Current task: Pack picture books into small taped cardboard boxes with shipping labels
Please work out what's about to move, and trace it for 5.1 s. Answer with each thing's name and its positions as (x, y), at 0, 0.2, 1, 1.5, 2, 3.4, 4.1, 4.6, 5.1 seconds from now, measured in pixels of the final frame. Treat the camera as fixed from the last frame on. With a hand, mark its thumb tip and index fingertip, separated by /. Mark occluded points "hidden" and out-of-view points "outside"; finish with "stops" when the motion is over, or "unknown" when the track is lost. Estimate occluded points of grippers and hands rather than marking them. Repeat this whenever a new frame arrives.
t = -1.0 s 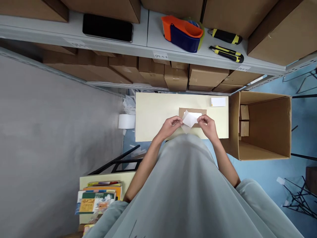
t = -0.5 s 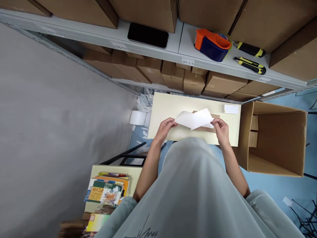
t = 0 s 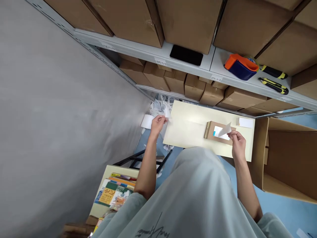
white shipping label: (225, 130) (223, 133) (219, 133) (236, 136) (237, 138) (229, 145) (222, 131) stops
white label backing paper: (167, 114) (153, 105) hidden hidden hidden hidden hidden hidden hidden
left hand: (165, 117)/(165, 118) (149, 107)/(150, 107) (214, 137)/(213, 133) (234, 139)/(231, 140) (235, 138)/(228, 139) (228, 144)/(224, 145) (223, 134)/(221, 139) (221, 134)/(220, 138) (221, 134)/(219, 137)
right hand: (231, 133)/(230, 134) (227, 134)/(226, 136) (227, 133)/(225, 136) (245, 136)/(241, 139) (245, 141)/(243, 142) (239, 150)/(238, 151) (224, 127)/(225, 128) stops

